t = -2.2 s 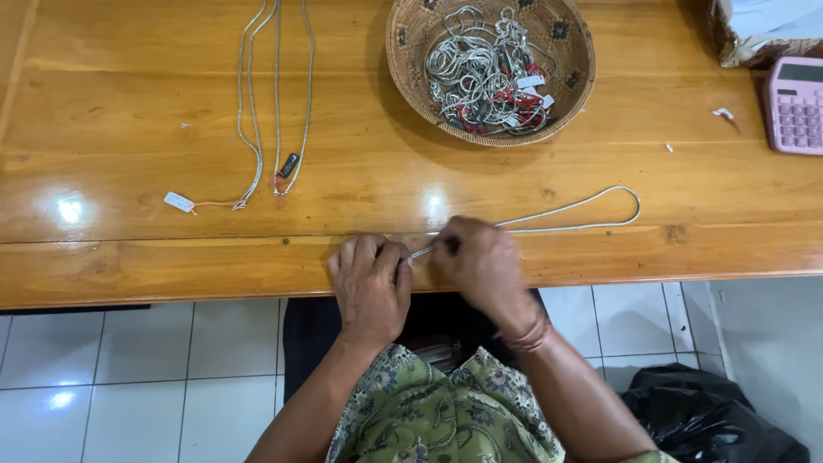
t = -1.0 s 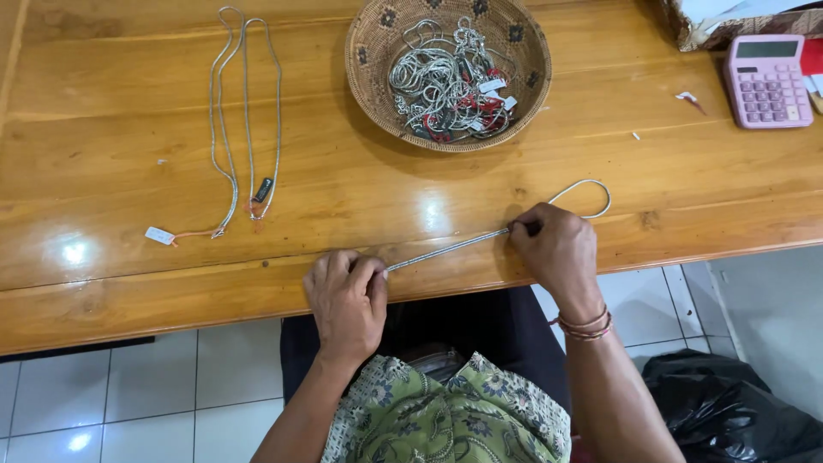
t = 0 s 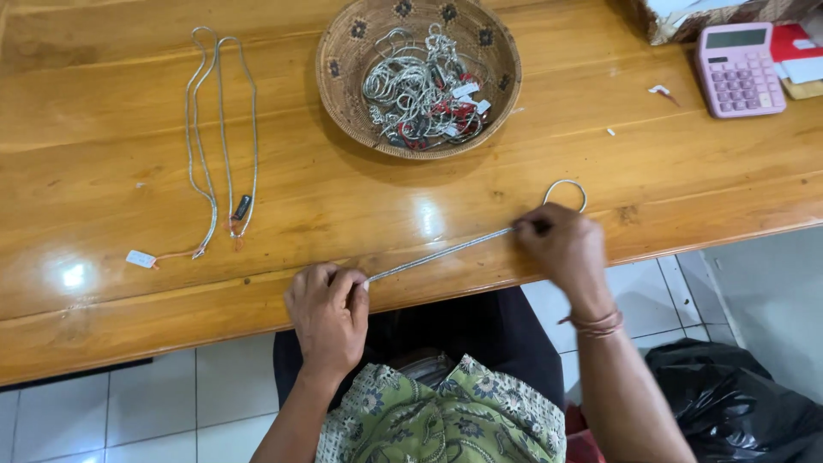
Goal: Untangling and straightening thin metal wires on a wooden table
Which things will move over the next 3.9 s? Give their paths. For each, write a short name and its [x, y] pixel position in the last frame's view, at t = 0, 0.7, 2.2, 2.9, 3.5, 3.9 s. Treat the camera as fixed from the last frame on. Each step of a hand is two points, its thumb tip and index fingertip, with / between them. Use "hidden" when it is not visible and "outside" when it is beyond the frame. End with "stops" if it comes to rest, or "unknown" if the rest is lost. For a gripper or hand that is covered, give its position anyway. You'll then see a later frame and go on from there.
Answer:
silver chain necklace with dark tag: [463, 246] [472, 248] [508, 235] [481, 242] [478, 244] [500, 235]
right hand: [520, 229]/[522, 223] [570, 221]/[571, 215] [454, 260]/[448, 256] [408, 268]/[405, 265] [379, 275]/[378, 270] [432, 251]/[431, 247]

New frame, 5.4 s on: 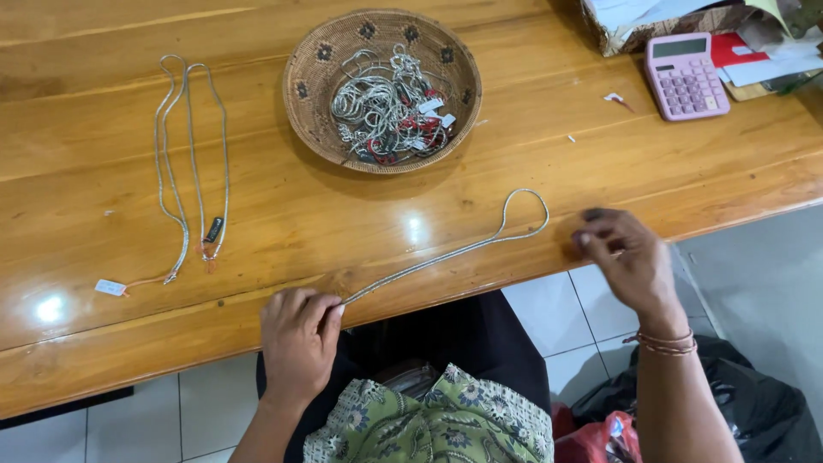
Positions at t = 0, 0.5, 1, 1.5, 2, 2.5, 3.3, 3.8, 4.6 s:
silver chain necklace with dark tag: [447, 255] [446, 270] [443, 307] [438, 288] [436, 279] [464, 246] [455, 246] [456, 242] [444, 245]
left hand: [341, 309]/[337, 302] [339, 331]/[330, 316] [324, 323]/[318, 320] [301, 317]/[299, 314] [290, 289]/[291, 290] [347, 275]/[340, 276] [346, 287]/[343, 280] [344, 292]/[342, 284] [341, 286]/[333, 293]
right hand: [582, 238]/[580, 237] [564, 286]/[562, 288] [564, 281]/[560, 279] [565, 284]/[563, 279] [577, 271]/[576, 274] [568, 199]/[569, 190] [490, 245]/[489, 237] [398, 286]/[397, 275] [357, 276]/[355, 269]

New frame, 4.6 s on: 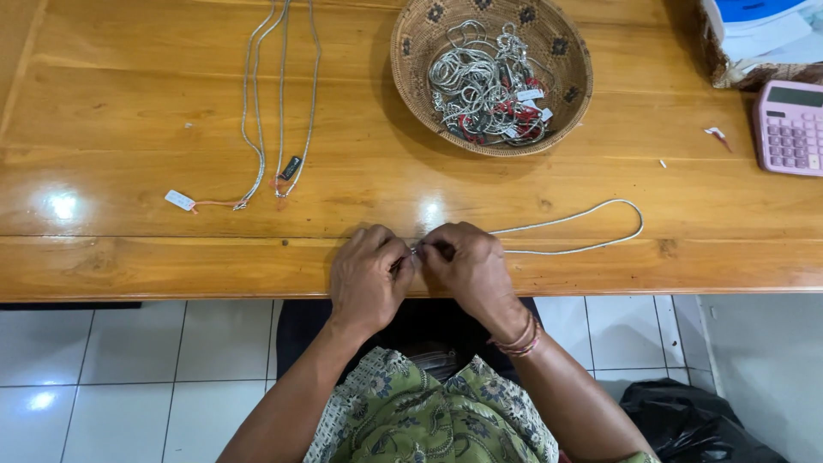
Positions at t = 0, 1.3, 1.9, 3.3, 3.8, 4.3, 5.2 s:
silver chain necklace with dark tag: [525, 239] [536, 239] [525, 240] [527, 242] [530, 242] [533, 240] [549, 239]
right hand: [423, 250]/[424, 242] [447, 246]/[447, 238] [419, 252]/[417, 246] [421, 251]/[421, 243] [440, 250]/[440, 243] [445, 248]/[444, 243] [461, 245]/[463, 238]

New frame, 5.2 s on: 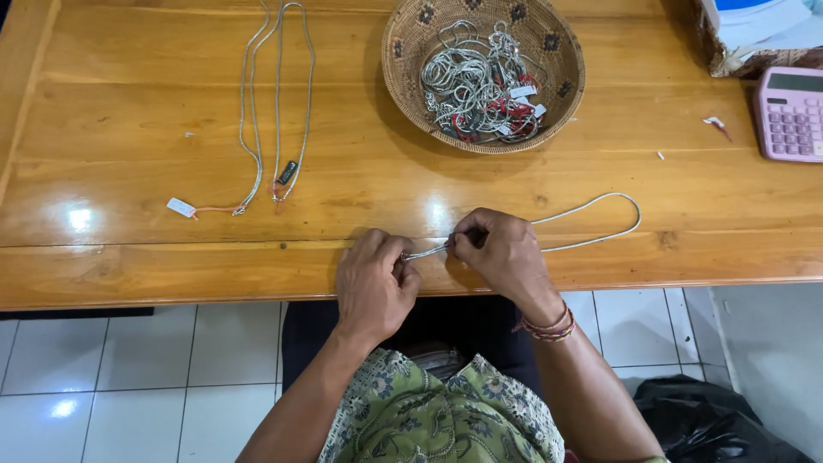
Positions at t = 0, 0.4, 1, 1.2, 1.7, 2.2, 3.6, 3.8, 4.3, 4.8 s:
silver chain necklace with dark tag: [543, 234] [547, 231] [495, 240] [533, 235] [539, 230] [554, 233] [508, 245] [513, 246] [532, 243] [530, 245]
left hand: [410, 270]/[408, 254] [412, 263]/[410, 260] [412, 261]/[409, 261] [413, 264]/[409, 262] [412, 263]/[409, 262] [414, 262]/[408, 264] [407, 262]/[406, 263] [391, 253]/[391, 252] [536, 295]/[533, 242] [540, 298]/[526, 246]
right hand: [455, 243]/[457, 236] [470, 247]/[470, 240] [506, 240]/[511, 235] [453, 252]/[454, 244] [463, 251]/[464, 245] [475, 256]/[474, 248] [599, 235]/[602, 227] [624, 238]/[625, 232] [551, 242]/[554, 236] [565, 246]/[567, 239]

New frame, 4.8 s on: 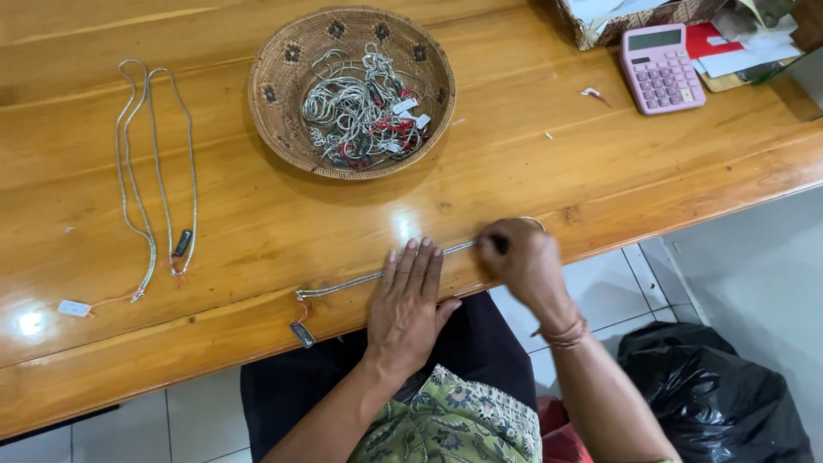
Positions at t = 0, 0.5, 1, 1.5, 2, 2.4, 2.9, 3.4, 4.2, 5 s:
silver chain necklace with dark tag: [445, 251] [441, 254] [442, 254] [411, 267] [408, 272] [406, 275] [398, 271] [418, 284] [427, 252] [432, 250]
left hand: [463, 301]/[440, 253] [463, 299]/[439, 251] [464, 298]/[438, 252] [499, 288]/[486, 239] [494, 294]/[477, 248] [492, 294]/[473, 249] [489, 294]/[467, 246] [520, 291]/[511, 246] [509, 305]/[491, 262] [496, 311]/[484, 264]
right hand: [480, 243]/[481, 235] [479, 246]/[480, 237] [506, 236]/[508, 229] [496, 246]/[496, 239] [504, 250]/[505, 242] [482, 241]/[483, 233] [513, 222]/[516, 216] [544, 236]/[547, 228] [522, 223]/[520, 217] [529, 216]/[529, 212]

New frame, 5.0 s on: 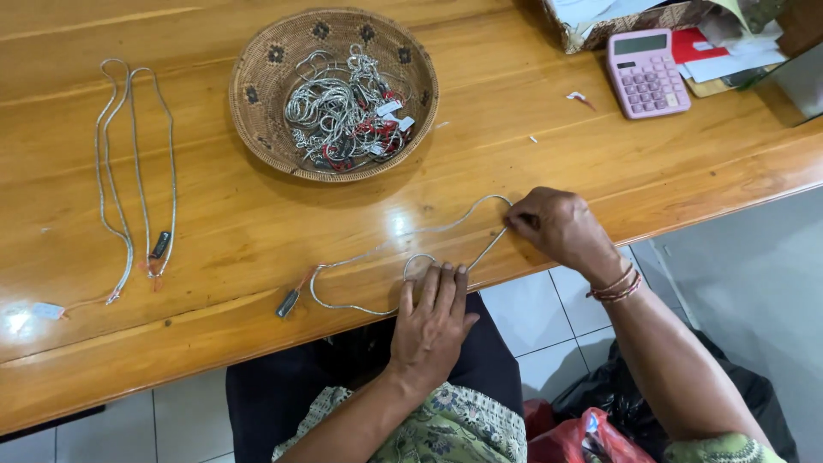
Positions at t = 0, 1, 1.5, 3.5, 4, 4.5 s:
silver chain necklace with dark tag: [411, 253] [418, 252] [422, 247] [34, 108] hidden hidden
left hand: [476, 316]/[463, 268] [479, 319]/[462, 267] [360, 271]/[344, 244] outside unknown
right hand: [509, 220]/[509, 217] [495, 252]/[485, 253] [546, 191]/[543, 195] [549, 185]/[544, 193] [549, 192]/[544, 198] [553, 195]/[550, 200]

